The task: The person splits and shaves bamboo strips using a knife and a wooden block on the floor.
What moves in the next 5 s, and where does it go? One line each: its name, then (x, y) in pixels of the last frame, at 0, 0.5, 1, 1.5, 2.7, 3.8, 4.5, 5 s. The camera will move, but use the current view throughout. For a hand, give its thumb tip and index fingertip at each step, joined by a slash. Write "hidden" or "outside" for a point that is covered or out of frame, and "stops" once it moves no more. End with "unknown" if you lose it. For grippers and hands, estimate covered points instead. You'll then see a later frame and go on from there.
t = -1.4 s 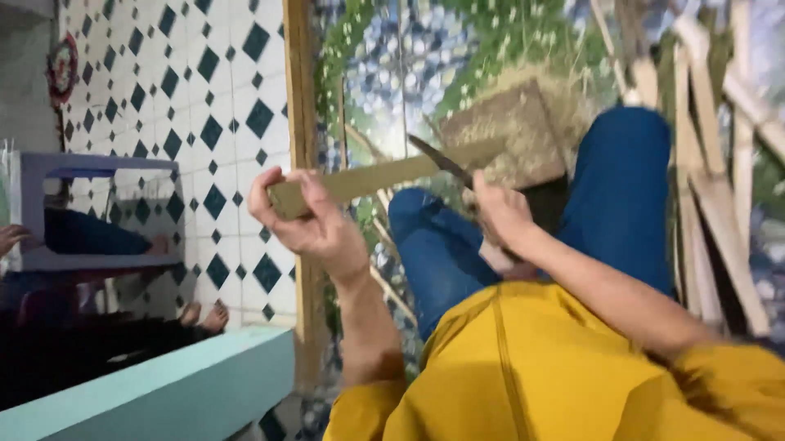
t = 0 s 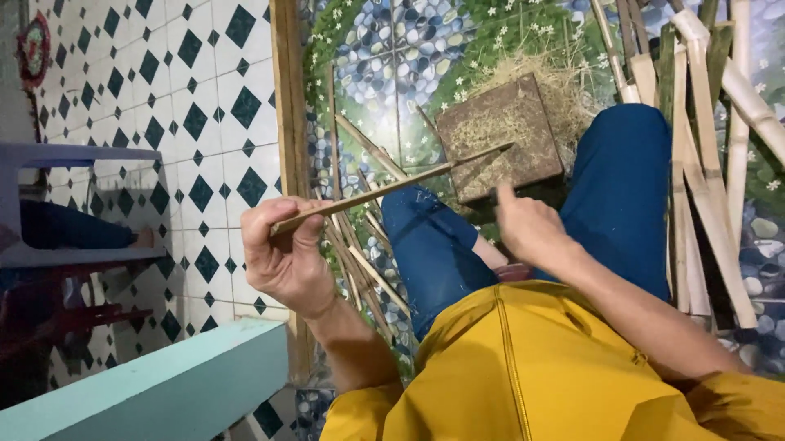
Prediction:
flat bamboo strip: (392, 187) (391, 184) (383, 177) (385, 177) (366, 182) (349, 178) (353, 177) (356, 177)
dark-bladed knife: (482, 194) (508, 178) (502, 156) (419, 201) (512, 154) (408, 151) (471, 159) (478, 156)
left hand: (315, 205)/(294, 206) (298, 205)/(273, 206) (272, 205)/(253, 177) (300, 197)/(275, 189) (282, 198)/(258, 194) (325, 175)/(306, 159) (322, 176)/(298, 167) (321, 177)/(301, 168)
right hand: (504, 215)/(504, 206) (523, 203)/(519, 191) (516, 187)/(519, 171) (433, 230)/(418, 202) (526, 186)/(531, 176) (437, 218)/(422, 174) (498, 198)/(502, 188) (500, 195)/(504, 185)

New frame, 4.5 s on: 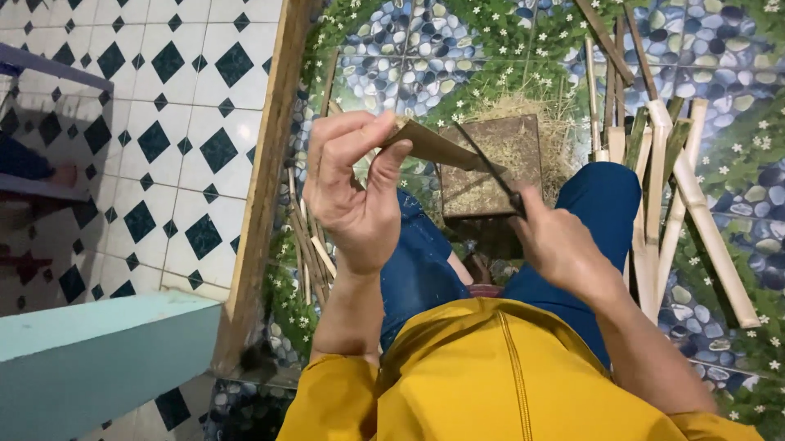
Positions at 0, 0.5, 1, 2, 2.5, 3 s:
flat bamboo strip: (438, 147) (440, 148) (434, 149) (444, 169) (436, 175) (417, 160)
dark-bladed knife: (493, 172) (495, 171) (499, 173) (474, 175) (495, 188) (489, 179)
left hand: (401, 138)/(386, 121) (399, 138)/(387, 122) (380, 139)/(370, 125) (372, 171)/(375, 166) (349, 178)/(346, 180) (332, 151)/(306, 142)
right hand: (513, 214)/(514, 205) (508, 213)/(512, 204) (510, 213)/(515, 203) (496, 215)/(490, 193) (510, 220)/(513, 207) (502, 230)/(503, 203)

